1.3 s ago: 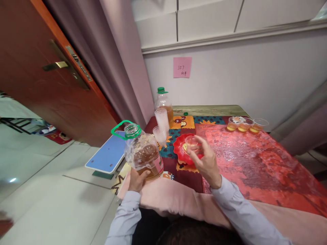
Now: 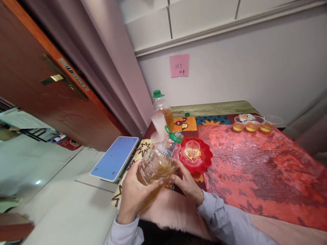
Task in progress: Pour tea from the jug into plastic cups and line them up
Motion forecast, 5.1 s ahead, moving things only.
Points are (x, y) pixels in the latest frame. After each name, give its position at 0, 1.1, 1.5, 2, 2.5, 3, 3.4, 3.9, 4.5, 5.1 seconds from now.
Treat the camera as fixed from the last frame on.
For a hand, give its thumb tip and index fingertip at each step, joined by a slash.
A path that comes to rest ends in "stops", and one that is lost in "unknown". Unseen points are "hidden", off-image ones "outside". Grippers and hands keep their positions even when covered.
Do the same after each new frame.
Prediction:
clear tea jug with green handle: (156, 167) (158, 171) (161, 166) (162, 166) stops
left hand: (162, 178)/(147, 160) (161, 178)/(150, 157) (163, 175)/(153, 154) (163, 173)/(156, 151) stops
right hand: (170, 178)/(167, 159) (173, 171)/(168, 163) (176, 168)/(169, 162) (178, 166)/(170, 161) (178, 166)/(169, 161) (178, 164)/(169, 160) stops

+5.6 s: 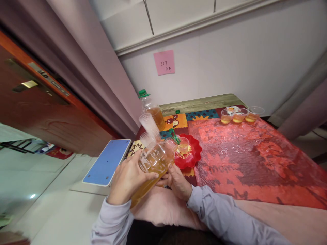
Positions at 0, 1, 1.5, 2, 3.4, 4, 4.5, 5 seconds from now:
clear tea jug with green handle: (154, 165) (154, 165) (154, 164) (152, 161) (128, 165) (128, 166) (127, 167) (126, 169)
clear plastic cup: (183, 146) (183, 146) (183, 146) (183, 146) (182, 147) (179, 147) (207, 118) (213, 117)
left hand: (154, 172)/(146, 151) (155, 171)/(147, 152) (155, 171)/(148, 151) (153, 171)/(141, 148) (134, 178)/(125, 166) (134, 176)/(124, 166) (133, 176)/(127, 168) (132, 177)/(130, 178)
right hand: (168, 163)/(160, 159) (168, 163)/(160, 159) (168, 163)/(160, 159) (166, 167)/(162, 155) (181, 148)/(184, 135) (176, 151)/(178, 139) (204, 116)/(210, 113) (209, 115)/(216, 114)

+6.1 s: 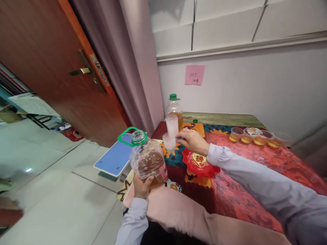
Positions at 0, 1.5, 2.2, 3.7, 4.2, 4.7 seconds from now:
clear tea jug with green handle: (148, 160) (150, 159) (149, 160) (169, 165) (172, 163) (173, 162)
clear plastic cup: (169, 140) (201, 152) stops
left hand: (152, 174)/(144, 162) (154, 173)/(143, 159) (151, 173)/(143, 157) (172, 172)/(163, 153) (175, 169)/(166, 154) (175, 167)/(167, 150)
right hand: (178, 140)/(176, 139) (203, 154)/(204, 156) (189, 160)/(187, 160) (176, 175)/(168, 169) (178, 173)/(168, 169) (180, 171)/(170, 167)

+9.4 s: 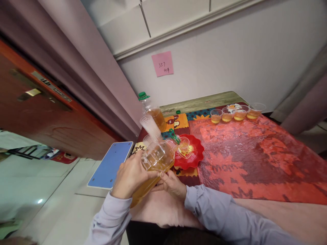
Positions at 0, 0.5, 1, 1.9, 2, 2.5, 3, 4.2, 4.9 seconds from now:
clear tea jug with green handle: (155, 164) (155, 164) (155, 164) (154, 162) (152, 158) (134, 166) (136, 164) (134, 167) (134, 167)
clear plastic cup: (183, 146) (183, 146) (183, 146) (183, 146) (183, 146) (183, 146) (183, 146) (198, 118) (203, 117)
left hand: (157, 170)/(146, 157) (156, 169)/(146, 155) (157, 170)/(146, 155) (157, 170)/(146, 152) (154, 170)/(140, 152) (140, 174)/(125, 166) (146, 174)/(141, 170) (145, 175)/(139, 175) (144, 174)/(139, 175)
right hand: (160, 173)/(151, 172) (160, 173)/(153, 168) (160, 173)/(153, 169) (159, 174)/(156, 164) (158, 177)/(156, 162) (150, 190)/(155, 191) (166, 173)/(168, 174) (195, 119)/(200, 113) (200, 119)/(205, 113)

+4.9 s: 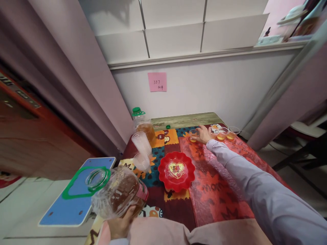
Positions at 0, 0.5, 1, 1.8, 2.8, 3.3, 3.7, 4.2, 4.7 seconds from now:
clear tea jug with green handle: (120, 193) hidden hidden (125, 191) (126, 188) (125, 186) (125, 185) (125, 188) (124, 193)
clear plastic cup: hidden hidden hidden (142, 165) (175, 162) (178, 170) stops
right hand: (190, 137)/(195, 131) (203, 136)/(203, 135) (206, 136)/(204, 135) (145, 167)/(143, 168) (177, 164)/(178, 165) (181, 172)/(178, 163) (180, 169)/(182, 155) (169, 186)/(174, 165) (148, 210)/(147, 186)

